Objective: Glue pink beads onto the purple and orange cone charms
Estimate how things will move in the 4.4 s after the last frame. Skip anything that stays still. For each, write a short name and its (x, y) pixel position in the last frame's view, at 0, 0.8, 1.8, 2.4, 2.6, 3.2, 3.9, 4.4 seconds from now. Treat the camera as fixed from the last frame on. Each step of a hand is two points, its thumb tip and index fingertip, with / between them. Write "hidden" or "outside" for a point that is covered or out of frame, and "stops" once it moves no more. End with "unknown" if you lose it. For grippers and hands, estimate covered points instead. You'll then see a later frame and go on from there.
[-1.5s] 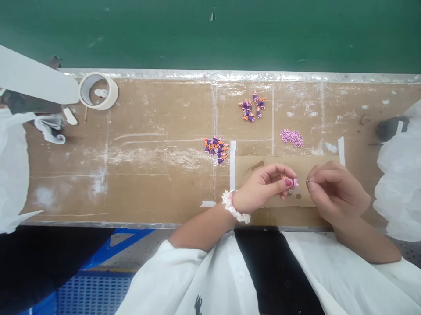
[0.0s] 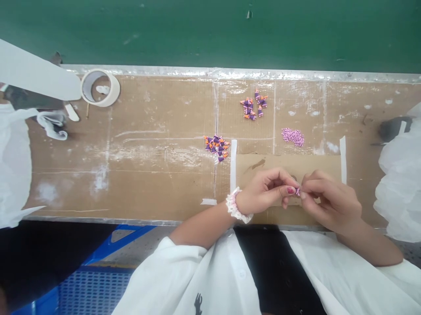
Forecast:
pink bead: hidden hidden hidden hidden (299, 146) (307, 150) (293, 182) (294, 180)
left hand: (298, 192)/(294, 190) (294, 184)/(294, 184) (265, 151)/(267, 152) (244, 143)/(247, 141) (216, 134)/(219, 131) (276, 165)/(280, 164) (290, 182)/(289, 186) (293, 179)/(290, 186)
right hand: (303, 192)/(304, 199) (310, 182)/(313, 178) (302, 150)/(298, 152) (308, 148)/(304, 151) (304, 149)/(300, 151) (318, 152)/(316, 154) (300, 182)/(299, 165) (295, 185)/(296, 188)

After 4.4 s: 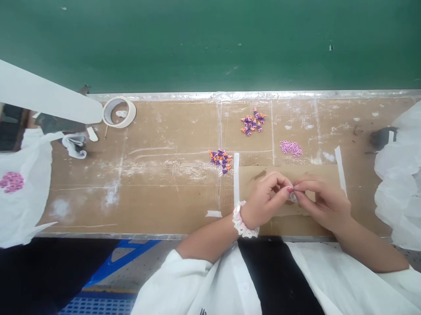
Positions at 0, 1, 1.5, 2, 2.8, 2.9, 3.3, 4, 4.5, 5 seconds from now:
purple and orange cone charm: hidden hidden hidden hidden hidden hidden hidden (270, 173) (272, 174) (284, 182)
pink bead: (293, 189) (297, 195) (295, 192) (297, 193) (306, 188) (304, 189) (304, 188) (296, 194) (294, 188) (302, 186)
left hand: (293, 188)/(290, 195) (298, 196)/(294, 198) (295, 191)/(294, 197) (296, 195)/(295, 199) (233, 159)/(236, 157) (226, 158)/(229, 156) (225, 157)/(229, 159) (274, 165)/(273, 166) (277, 167)/(275, 167) (288, 181)/(288, 174)
right hand: (295, 193)/(295, 196) (297, 195)/(299, 201) (298, 197)/(296, 197) (299, 195)/(300, 196) (309, 187)/(313, 195) (306, 188)/(309, 195) (306, 188)/(309, 194) (300, 195)/(306, 203) (298, 193)/(304, 201) (305, 186)/(309, 194)

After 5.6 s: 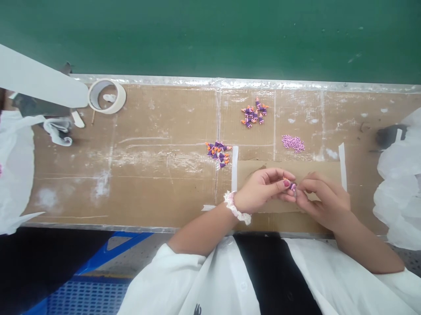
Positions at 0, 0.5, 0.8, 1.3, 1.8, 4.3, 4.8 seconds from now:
left hand: (294, 183)/(294, 182) (295, 186)/(292, 186) (297, 189)/(293, 188) (295, 189)/(294, 187) (300, 191)/(295, 190) unknown

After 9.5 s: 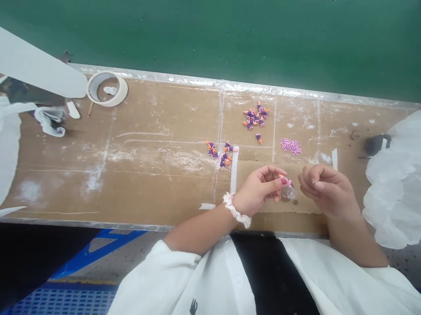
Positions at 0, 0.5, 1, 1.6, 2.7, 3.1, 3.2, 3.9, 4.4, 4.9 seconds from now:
purple and orange cone charm: (285, 180) (289, 185) (290, 188) (291, 188) (288, 184) (278, 173) (277, 172) (273, 165) (269, 162) (268, 160)
left hand: (290, 182)/(285, 178) (294, 186)/(287, 181) (297, 191)/(289, 186) (299, 192)/(289, 188) (293, 185)/(286, 181) (282, 173)/(275, 170) (281, 172)/(275, 169) (278, 167)/(270, 162) (272, 163)/(265, 158) (273, 163)/(265, 158)
right hand: (312, 183)/(316, 189) (299, 191)/(302, 197) (297, 192)/(299, 197) (301, 194)/(302, 202) (301, 194)/(298, 193) (305, 173)/(309, 179) (299, 171)/(305, 177) (309, 184)/(317, 190) (302, 175)/(310, 181) (314, 168)/(318, 173)

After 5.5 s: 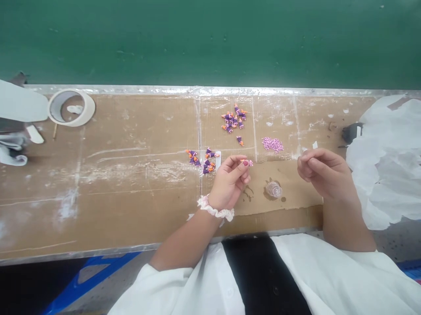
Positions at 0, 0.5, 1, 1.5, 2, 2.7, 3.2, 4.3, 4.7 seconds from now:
left hand: (251, 164)/(244, 160) (252, 165)/(245, 160) (252, 164)/(245, 160) (251, 163)/(246, 160) (233, 139)/(228, 130) (244, 155)/(247, 148) (203, 156)/(202, 156) (204, 153)/(204, 155) (217, 149)/(221, 152)
right hand: (309, 160)/(305, 162) (311, 165)/(312, 174) (320, 172)/(318, 181) (309, 159)/(315, 159) (310, 157)/(320, 162) (311, 162)/(320, 166) (309, 147)/(324, 165) (285, 153)/(283, 154) (283, 152)/(283, 157)

